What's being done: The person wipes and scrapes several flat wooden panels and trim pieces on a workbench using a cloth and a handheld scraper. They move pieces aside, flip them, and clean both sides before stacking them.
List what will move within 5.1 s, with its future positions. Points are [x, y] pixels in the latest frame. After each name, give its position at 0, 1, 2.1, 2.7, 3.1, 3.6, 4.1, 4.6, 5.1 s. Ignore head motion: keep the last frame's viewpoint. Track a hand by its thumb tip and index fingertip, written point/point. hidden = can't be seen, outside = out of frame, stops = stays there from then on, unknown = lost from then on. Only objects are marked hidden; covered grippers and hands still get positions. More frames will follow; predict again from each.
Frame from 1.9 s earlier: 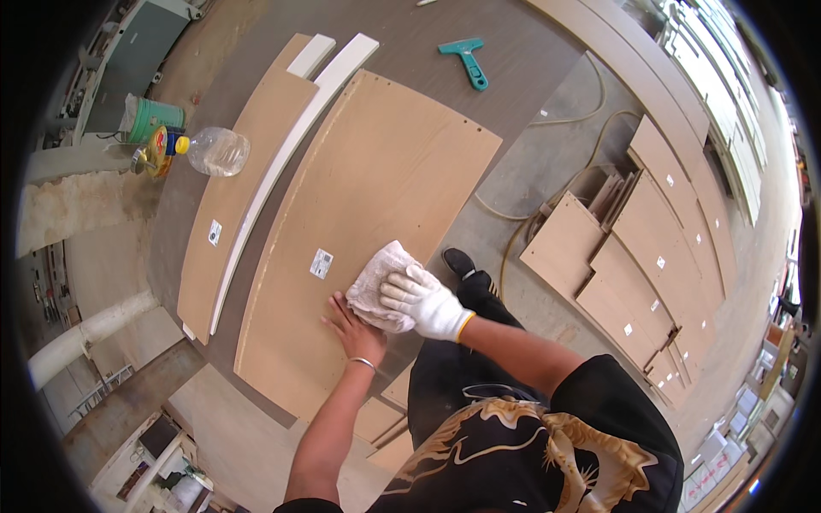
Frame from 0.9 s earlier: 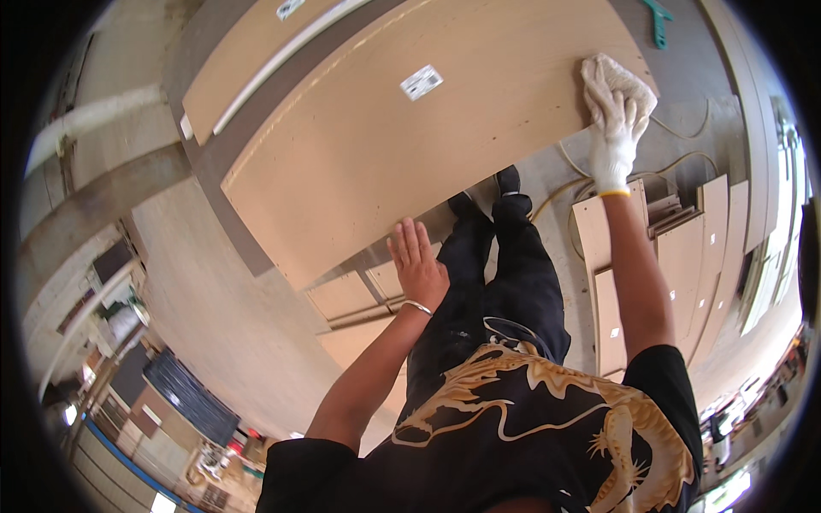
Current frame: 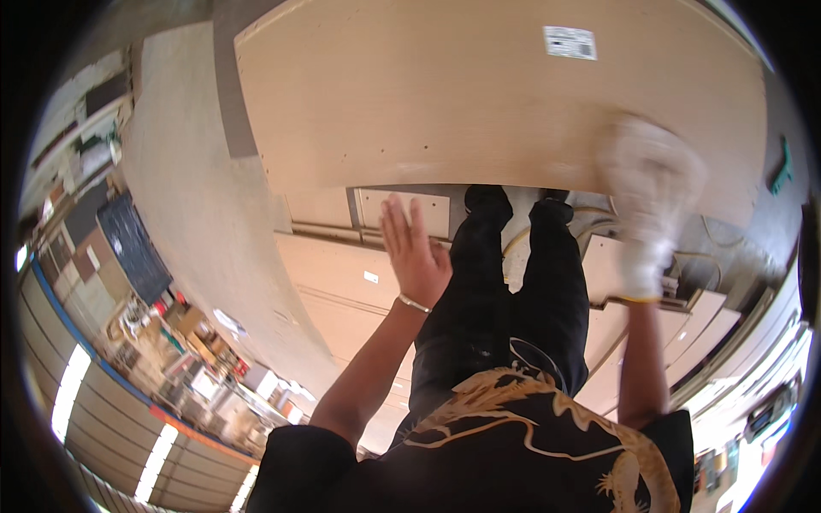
white wiping cloth: [648, 167] [714, 126] stops
teal handheld scraper: [782, 167] [782, 167] [750, 228] [730, 219] [719, 215] [741, 224] [721, 219] [678, 206] [595, 185]
left hand: [432, 242]/[414, 198] [487, 226]/[475, 180] [550, 244]/[558, 212] [428, 179]/[442, 162] [437, 187]/[439, 168] [447, 180]/[453, 165] [452, 179]/[458, 171] [462, 175]/[470, 167] [456, 181]/[486, 162]
right hand: [624, 202]/[630, 168] [740, 182]/[756, 151] [760, 249]/[755, 228] [744, 237]/[737, 220] [735, 238]/[728, 211] [754, 242]/[746, 219] [736, 235]/[725, 214] [702, 222]/[685, 202] [631, 201]/[600, 177]

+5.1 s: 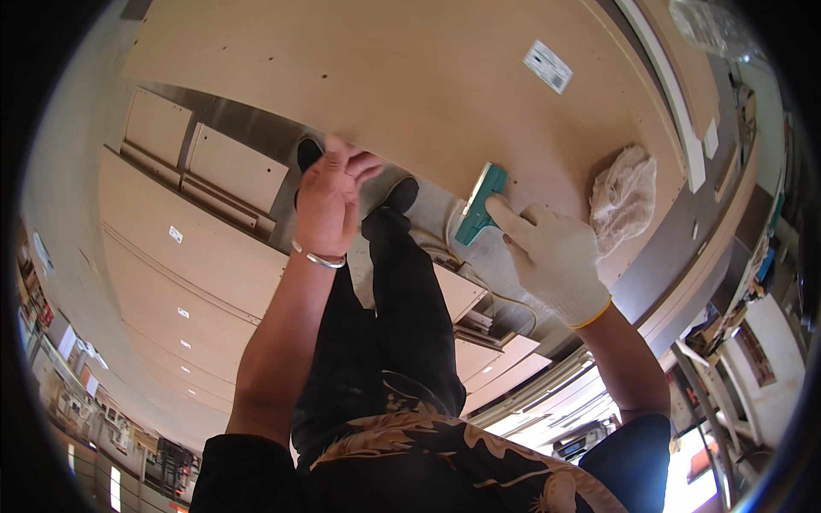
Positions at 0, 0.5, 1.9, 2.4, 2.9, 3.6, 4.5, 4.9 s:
white wiping cloth: [623, 198] [623, 198] [623, 198] [623, 198] [623, 198] [623, 198] [567, 232] [537, 218]
teal handheld scraper: [485, 206] [338, 133] hidden [287, 214] [368, 273] [639, 275] [650, 273] [650, 273]
left hand: [326, 142]/[368, 136] [427, 195]/[455, 175] [384, 141]/[394, 139] [284, 174]/[280, 168] [216, 103]/[242, 96] [417, 174]/[423, 141] [265, 151]/[279, 82] [245, 148]/[272, 81]
right hand: [515, 236]/[495, 201] [403, 163]/[366, 117] unknown

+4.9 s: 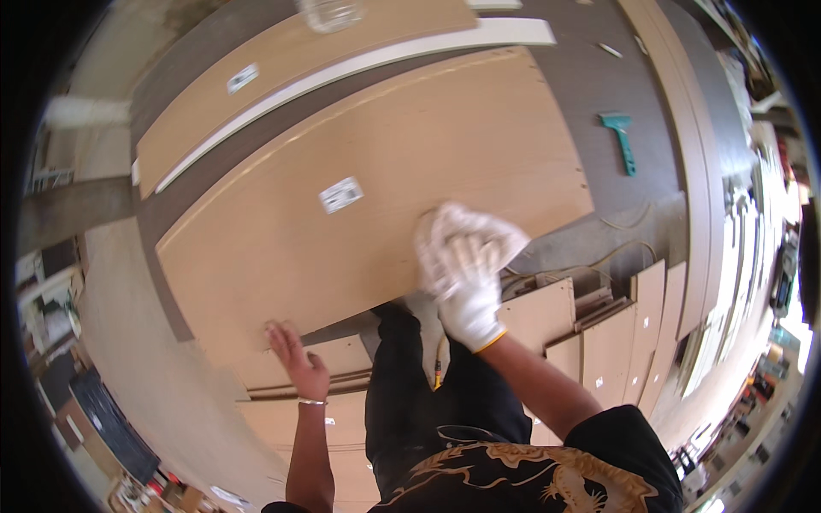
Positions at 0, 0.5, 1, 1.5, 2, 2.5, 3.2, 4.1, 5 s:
white wiping cloth: [467, 244] [211, 344] [492, 219] [593, 356] [568, 332] [502, 364] [465, 232] [605, 232] [552, 89]
wide wooden panel: [378, 199] [378, 199] [378, 199] [366, 225] [355, 117] [379, 193] [371, 220] stops
left hand: [306, 355]/[283, 322] [400, 412]/[392, 390] [352, 332]/[343, 304] [385, 313]/[390, 280] [275, 53]/[248, 57] [334, 122]/[309, 135] [321, 234]/[299, 190] [323, 237]/[300, 192] [340, 248]/[314, 201]
right hand: [443, 283]/[439, 249] [228, 371]/[214, 356] [483, 248]/[478, 229] [619, 364]/[611, 335] [574, 345]/[571, 319] [510, 378]/[508, 353] [469, 261]/[480, 241] [568, 256]/[588, 237] [528, 111]/[534, 88]

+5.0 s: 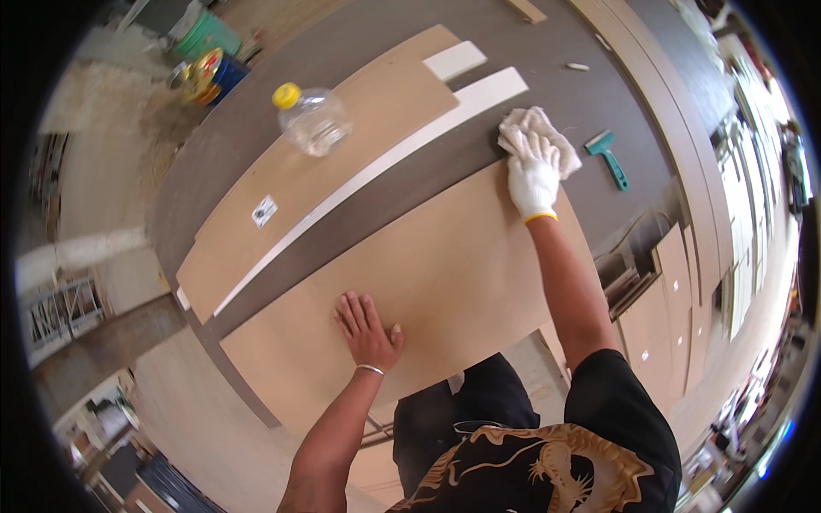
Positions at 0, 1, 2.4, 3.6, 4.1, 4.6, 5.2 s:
white wiping cloth: [538, 139] [230, 344] [412, 361] [660, 266] [456, 333] [586, 267] [603, 170]
wide wooden panel: [417, 289] [417, 289] [417, 289] [417, 289] [417, 289] [417, 289] [400, 276]
left hand: [396, 325]/[364, 294] [402, 294]/[407, 265] [495, 386]/[488, 376] [380, 402]/[348, 380] [414, 400]/[395, 377] [426, 402]/[397, 383] [422, 348]/[404, 330]
right hand: [522, 163]/[521, 138] [248, 361]/[237, 353] [443, 374]/[425, 374] [666, 269]/[661, 261] [460, 366]/[450, 353] [571, 288]/[578, 262] [595, 221]/[602, 183]

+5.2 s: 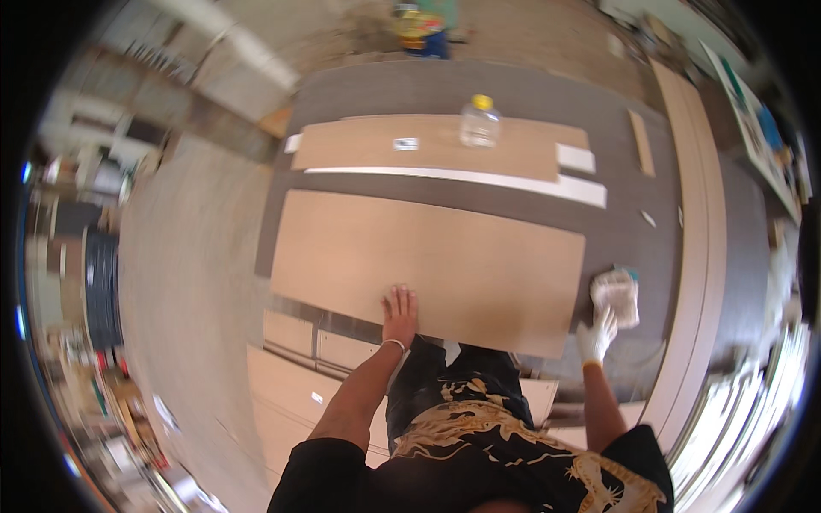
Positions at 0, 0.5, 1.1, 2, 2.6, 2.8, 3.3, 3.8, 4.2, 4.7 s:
wide wooden panel: [430, 267] [424, 249] [378, 289] [389, 423] [368, 475] [379, 487] outside outside outside [342, 505]
left hand: [410, 314]/[409, 292] [392, 286]/[386, 279] [371, 341]/[367, 329] [357, 498]/[350, 500] outside outside outside outside outside outside
right hand: [585, 326]/[609, 305] [598, 285]/[602, 269] [528, 254]/[527, 225] [368, 398]/[369, 412] [355, 434]/[360, 446] [355, 446]/[363, 454] [386, 504]/[388, 503] outside outside outside

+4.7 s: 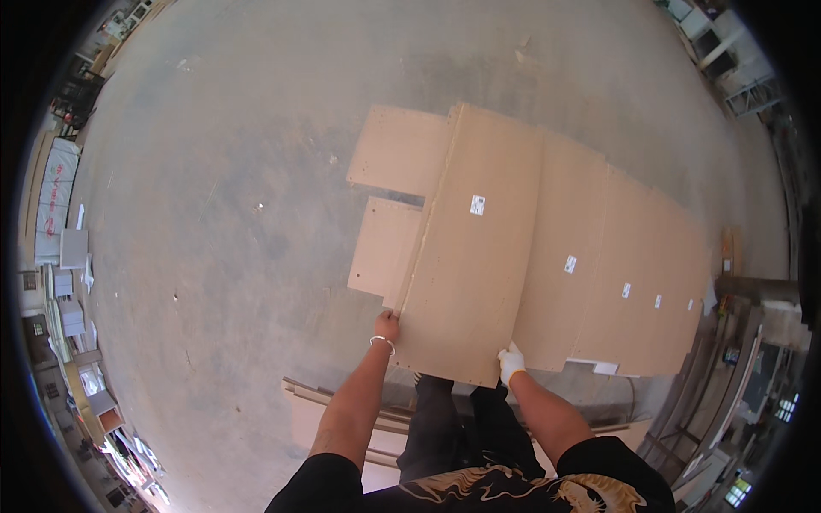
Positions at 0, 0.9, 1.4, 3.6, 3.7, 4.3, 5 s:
wide wooden panel: [472, 244] [471, 234] [461, 224] hidden hidden hidden hidden
clear bottle with yellow cap: [743, 407] [743, 407] [743, 407] [743, 407] [743, 407] [743, 407] [716, 456]
left hand: [399, 311]/[395, 313] [393, 335]/[378, 330] [378, 323]/[370, 326] [663, 365]/[662, 361] [674, 361]/[673, 356] [731, 395]/[738, 388] [705, 451]/[707, 450]
right hand: [500, 348]/[500, 336] [472, 365]/[487, 357] [457, 358]/[467, 349] [595, 453]/[592, 451] [643, 461]/[640, 460] [666, 445]/[658, 445] [691, 449]/[687, 452]

